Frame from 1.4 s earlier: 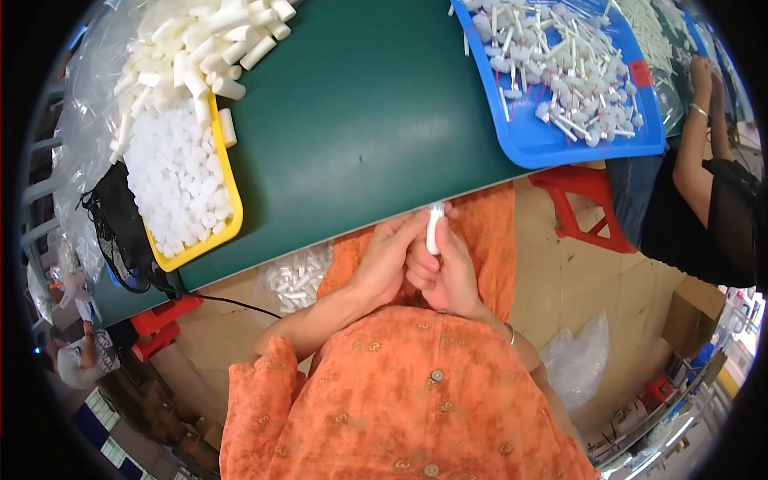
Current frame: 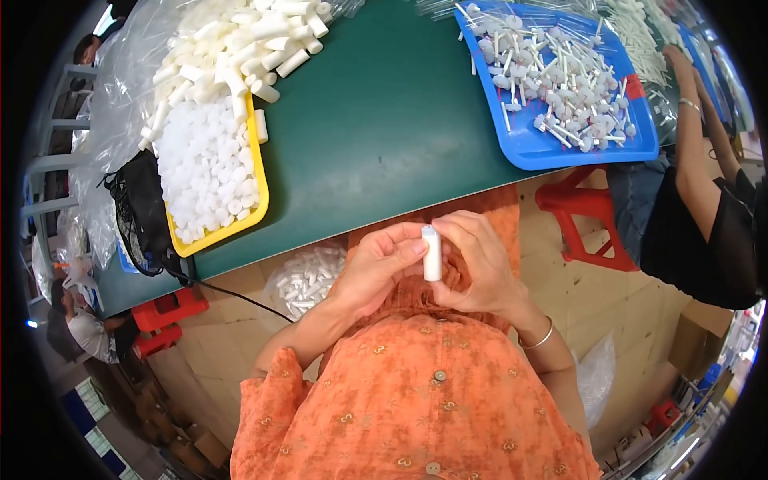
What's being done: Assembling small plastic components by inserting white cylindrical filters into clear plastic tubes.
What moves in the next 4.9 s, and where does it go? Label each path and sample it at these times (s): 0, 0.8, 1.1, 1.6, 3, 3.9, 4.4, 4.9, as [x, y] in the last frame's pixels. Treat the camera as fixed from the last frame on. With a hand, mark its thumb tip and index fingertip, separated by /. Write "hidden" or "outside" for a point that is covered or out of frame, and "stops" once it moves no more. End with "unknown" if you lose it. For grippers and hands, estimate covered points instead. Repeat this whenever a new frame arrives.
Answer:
white cylindrical filter: hidden hidden hidden hidden [434, 144] [433, 147] [428, 155] [415, 193]
plastic cap with white stem: hidden hidden hidden hidden [462, 133] [444, 127] [458, 143] [441, 181]
left hand: [421, 238]/[437, 234] [324, 292]/[321, 281] [293, 140]/[288, 144] [326, 72]/[320, 65] [373, 163]/[369, 145] [416, 157]/[414, 149] [406, 169]/[409, 155] [382, 195]/[400, 179]
right hand: [435, 273]/[438, 222] [550, 154]/[550, 134] [542, 126]/[540, 108] [550, 127]/[548, 108] [474, 126]/[454, 119] [447, 114]/[439, 120] [473, 138]/[451, 129] [452, 182]/[432, 169]

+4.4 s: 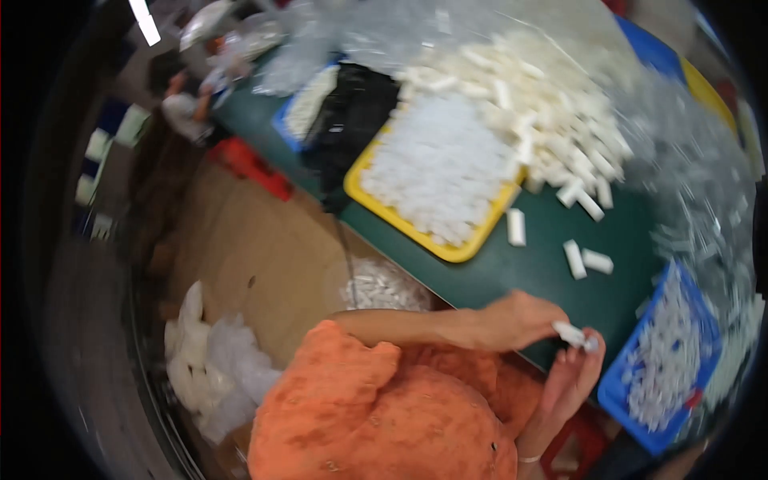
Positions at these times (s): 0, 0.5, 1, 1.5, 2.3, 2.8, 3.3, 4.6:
white cylindrical filter: [569, 332] [540, 346] [527, 338] [549, 329] [552, 354] [530, 356] [518, 370] [524, 381]
plastic cap with white stem: [589, 344] [561, 358] [543, 358] [558, 350] [554, 363] [550, 371] [530, 377] [539, 370]
clear plastic tube: hidden hidden hidden hidden [534, 336] [517, 344] hidden hidden
left hand: [554, 332]/[564, 325] [528, 331]/[548, 336] [521, 335]/[539, 331] [647, 228]/[649, 220] [531, 349]/[549, 339] [519, 355]/[534, 349] [520, 370]/[517, 369] [533, 361]/[535, 371]
right hand: [599, 351]/[594, 331] [566, 365]/[564, 345] [537, 362]/[555, 349] [550, 341]/[562, 337] [559, 368]/[566, 351] [538, 373]/[549, 360] [531, 382]/[536, 373] [542, 379]/[521, 381]

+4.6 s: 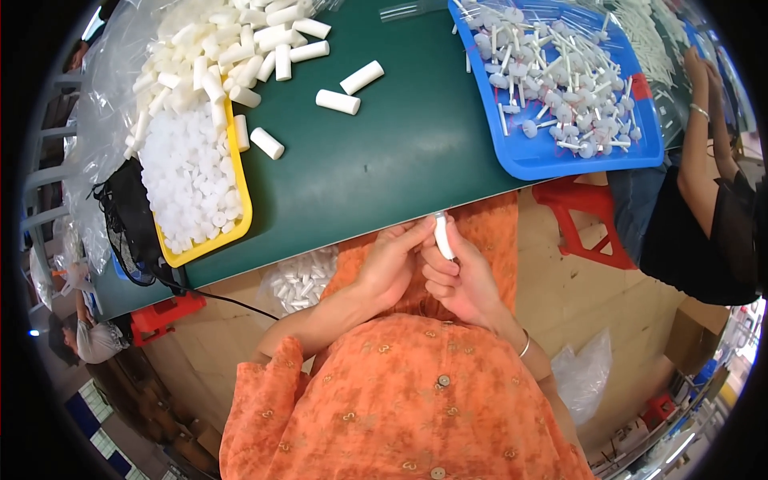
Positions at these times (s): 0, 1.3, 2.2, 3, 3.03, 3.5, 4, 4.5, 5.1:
white cylindrical filter: [444, 238] [434, 277] hidden hidden hidden hidden hidden hidden hidden
white cylindrical filter: [361, 77] [361, 77] [361, 77] [411, 214] [411, 215] [394, 215] [390, 199] [398, 187] [415, 194]
plastic cap with white stem: [440, 216] [433, 248] hidden hidden hidden hidden hidden hidden hidden
plastic cap with white stem: hidden hidden hidden [442, 198] [442, 200] [424, 226] [414, 211] [428, 209] [447, 205]
left hand: [424, 215]/[443, 220] [430, 265]/[447, 260] [335, 92]/[327, 81] [405, 222]/[411, 201] [401, 222]/[408, 202] [393, 227]/[402, 208] [379, 207]/[397, 190] [422, 13]/[415, 3] [378, 213]/[396, 176]
right hand: [454, 220]/[433, 244] [437, 285]/[431, 241] [549, 131]/[535, 102] [453, 202]/[443, 184] [451, 204]/[441, 186] [426, 237]/[425, 214] [420, 215]/[420, 200] [415, 201]/[408, 178] [429, 206]/[414, 173]

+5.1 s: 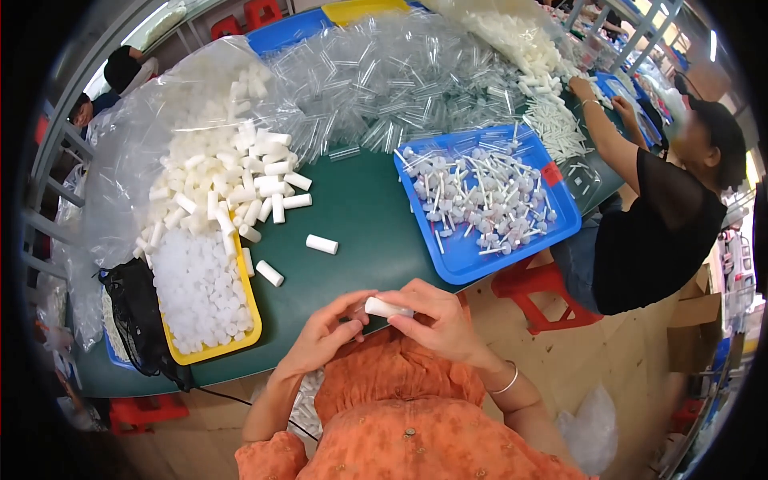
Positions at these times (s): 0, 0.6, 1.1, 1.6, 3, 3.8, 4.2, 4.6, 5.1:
white cylindrical filter: [386, 308] [389, 329] [372, 347] [385, 356] [399, 349] [399, 362] [396, 367] [320, 390] hidden
plastic cap with white stem: [409, 313] [400, 328] [394, 340] [393, 347] [390, 332] [395, 342] [398, 348] [331, 378] hidden
clear plastic tube: [358, 314] [363, 332] hidden hidden hidden hidden hidden hidden hidden
left hand: [361, 325]/[371, 298] [369, 337]/[379, 324] [367, 350]/[377, 345] [383, 355]/[389, 352] [381, 332]/[401, 324] [384, 341]/[407, 344] [386, 347]/[408, 355] [319, 374]/[332, 375] [329, 387]/[336, 374]
right hand: [397, 316]/[384, 295] [405, 334]/[388, 319] [395, 350]/[392, 334] [396, 359]/[393, 346] [417, 350]/[426, 328] [403, 377]/[401, 337] [401, 380]/[400, 345] [496, 279]/[494, 271] [513, 246]/[511, 236]

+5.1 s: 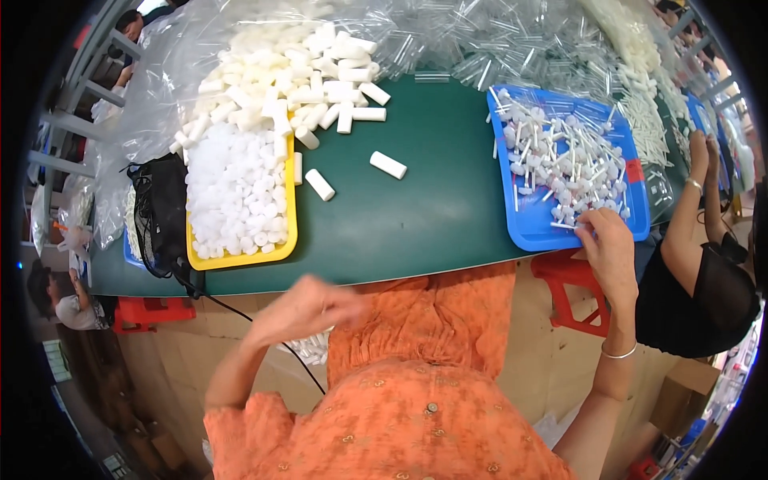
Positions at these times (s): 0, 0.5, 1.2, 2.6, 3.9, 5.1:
white cylindrical filter: [388, 164] [406, 218] [430, 259] [434, 236] [427, 264] [455, 290]
plastic cap with white stem: [578, 228] [502, 252] [461, 255] hidden hidden [460, 274]
left hand: [350, 322]/[362, 309] [407, 221]/[413, 215] [419, 259]/[427, 269] [436, 98]/[439, 87] [422, 274]/[431, 263] [459, 280]/[466, 280]
right hand: [585, 229]/[586, 218] [504, 252]/[505, 242] [464, 258]/[454, 239] [441, 251]/[445, 241] [437, 275]/[435, 263] [459, 296]/[446, 284]

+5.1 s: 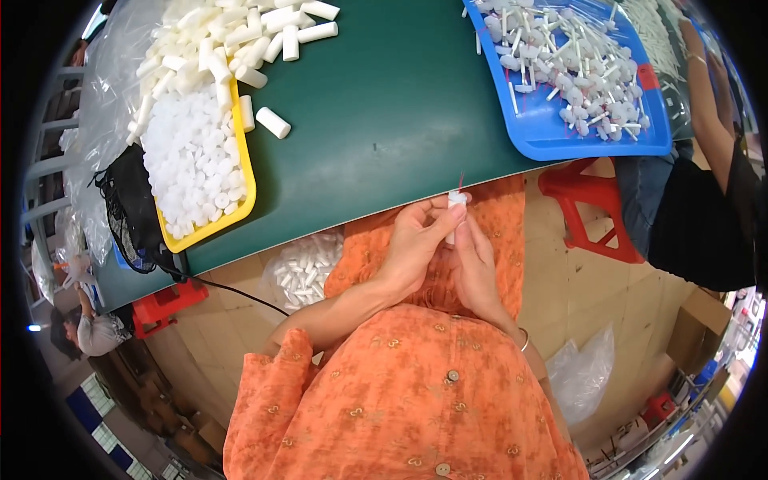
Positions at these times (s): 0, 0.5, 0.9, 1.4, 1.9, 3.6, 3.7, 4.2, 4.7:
white cylindrical filter: [454, 218] [451, 225] [455, 219] [450, 237] [440, 253] hidden hidden hidden hidden
white cylindrical filter: [272, 122] [272, 122] [272, 122] [272, 122] [272, 122] [325, 126] [379, 142] [412, 169] [402, 182]
plastic cap with white stem: [457, 198] [452, 202] [454, 196] [444, 211] [441, 223] hidden hidden hidden hidden
plastic cap with white stem: hidden hidden hidden hidden hidden [562, 142] [501, 152] [452, 169] [433, 192]
left hand: [456, 206]/[466, 205] [440, 204]/[462, 209] [442, 194]/[464, 197] [434, 214]/[453, 210] [426, 225]/[453, 226] [325, 143]/[316, 123] [371, 164]/[361, 142] [392, 176]/[392, 161] [397, 197]/[402, 173]
right hand: [460, 225]/[442, 212] [472, 207]/[451, 234] [467, 201]/[449, 219] [464, 220]/[440, 231] [439, 270]/[449, 215] [553, 150]/[568, 130] [504, 163]/[511, 136] [459, 173]/[447, 157] [431, 204]/[434, 177]

